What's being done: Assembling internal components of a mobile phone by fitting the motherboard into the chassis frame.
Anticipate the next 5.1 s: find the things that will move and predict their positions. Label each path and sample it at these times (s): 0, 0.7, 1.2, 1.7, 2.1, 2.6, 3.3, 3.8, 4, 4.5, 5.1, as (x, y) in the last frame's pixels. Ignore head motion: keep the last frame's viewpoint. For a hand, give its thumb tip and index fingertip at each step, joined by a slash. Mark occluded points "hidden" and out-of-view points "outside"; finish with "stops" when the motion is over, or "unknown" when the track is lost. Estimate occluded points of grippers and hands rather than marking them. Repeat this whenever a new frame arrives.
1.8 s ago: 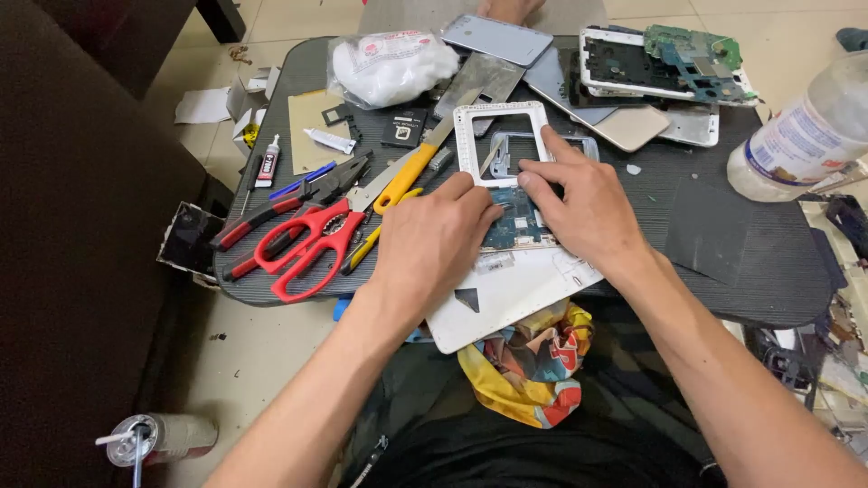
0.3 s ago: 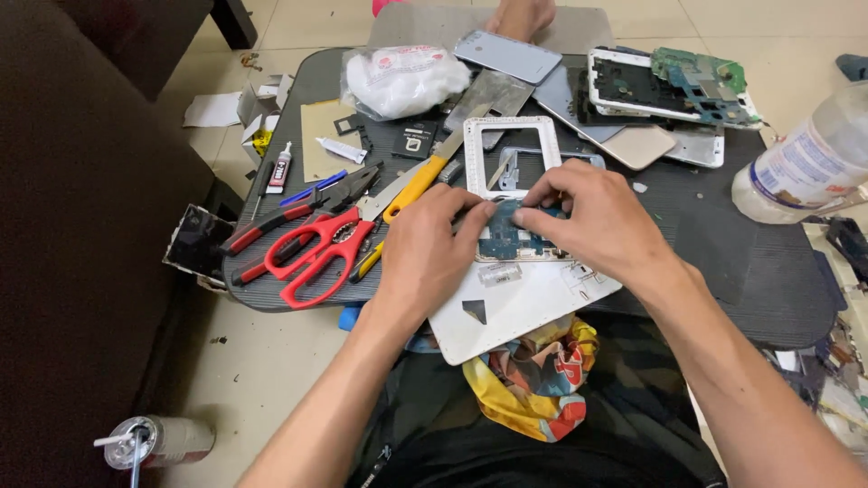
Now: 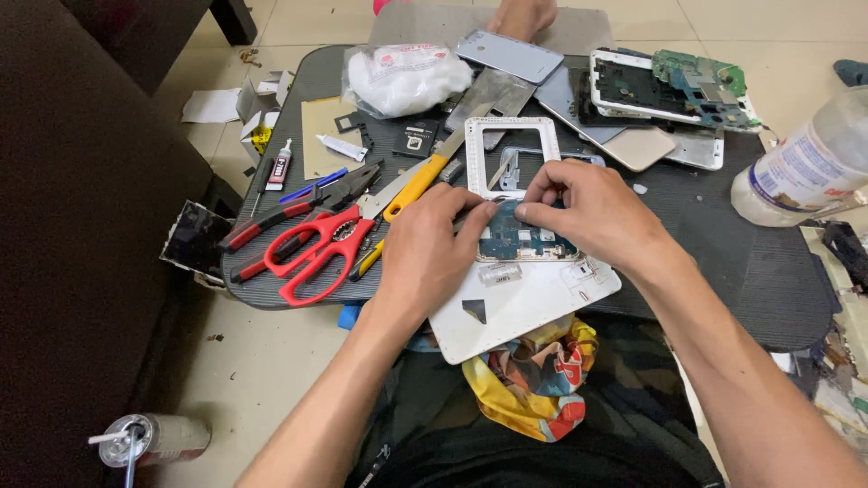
silver metal tweezers: (494, 199) (494, 200) (490, 202) (486, 221) (487, 222) (492, 221) (497, 219) stops
left hand: (486, 208)/(483, 209) (488, 210)/(483, 208) (487, 211)/(482, 209) (486, 227)/(486, 217) stops

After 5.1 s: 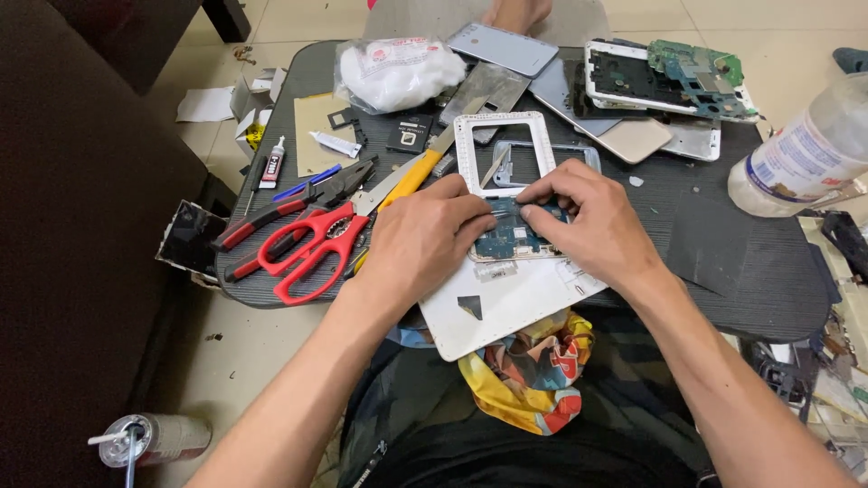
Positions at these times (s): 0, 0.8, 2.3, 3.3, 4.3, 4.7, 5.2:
white phone chassis with blue motherboard: (511, 194) (510, 192) (491, 195) stops
left hand: (483, 218)/(485, 214) (479, 218)/(477, 209) (490, 220)/(489, 205) (523, 245)/(499, 211) (503, 233)/(497, 220) (505, 226)/(499, 216) (509, 229)/(498, 220)
right hand: (534, 215)/(524, 200) (525, 199)/(526, 204) (523, 254)/(529, 162) (503, 253)/(538, 174) stops

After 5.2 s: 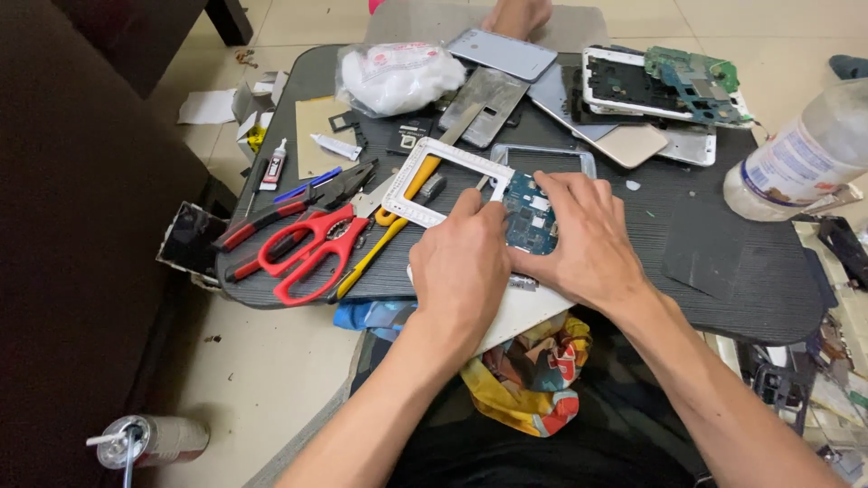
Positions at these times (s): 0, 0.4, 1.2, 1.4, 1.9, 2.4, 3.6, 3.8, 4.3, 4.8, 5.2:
left hand: (506, 232)/(495, 223) (500, 228)/(497, 224) (496, 228)/(497, 218) (505, 221)/(505, 219) (505, 232)/(502, 216) (491, 194)/(502, 194) (512, 214)/(515, 211) (509, 212)/(512, 206) (498, 203)/(502, 201) (514, 214)/(516, 214) (498, 204)/(503, 201)

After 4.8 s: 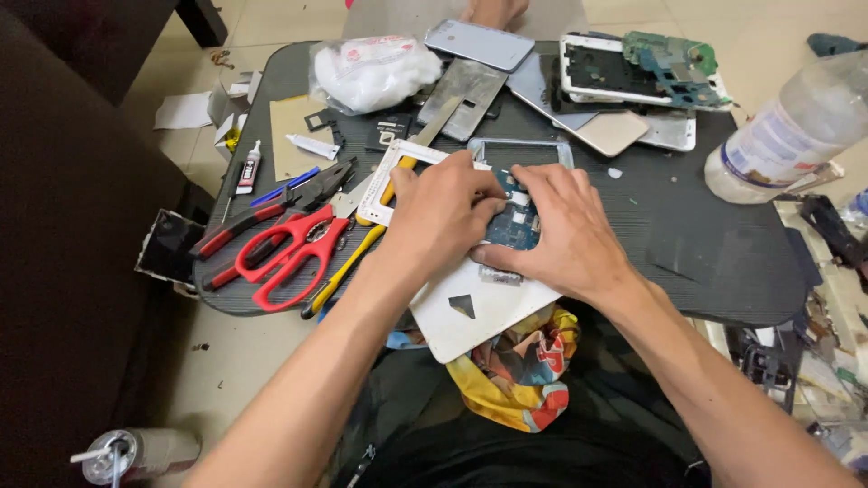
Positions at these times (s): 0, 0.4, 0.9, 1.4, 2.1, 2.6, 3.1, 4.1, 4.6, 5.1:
white phone chassis with blue motherboard: (473, 199) (470, 200) (471, 195) (455, 222) (455, 211) (430, 185) (500, 218) (519, 256) stops
silver metal tweezers: (505, 198) (489, 195) (465, 159) (469, 182) (471, 176) (429, 120) (439, 161) (467, 198) (498, 214) (499, 215)
left hand: (494, 206)/(496, 206) (478, 197)/(482, 194) (469, 166)/(470, 156) (478, 203)/(464, 160) (476, 217)/(469, 157) (440, 158)/(416, 129) (481, 191)/(470, 210) (472, 206)/(461, 199) (487, 222)/(489, 217) (490, 224)/(490, 228)
right hand: (474, 256)/(516, 173) (471, 255)/(514, 173) (479, 252)/(516, 160) (492, 225)/(509, 159) (522, 234)/(546, 267) (522, 236)/(527, 236) (544, 143)/(543, 142) (528, 181)/(542, 166) (523, 186)/(526, 174) (525, 184)/(527, 175)

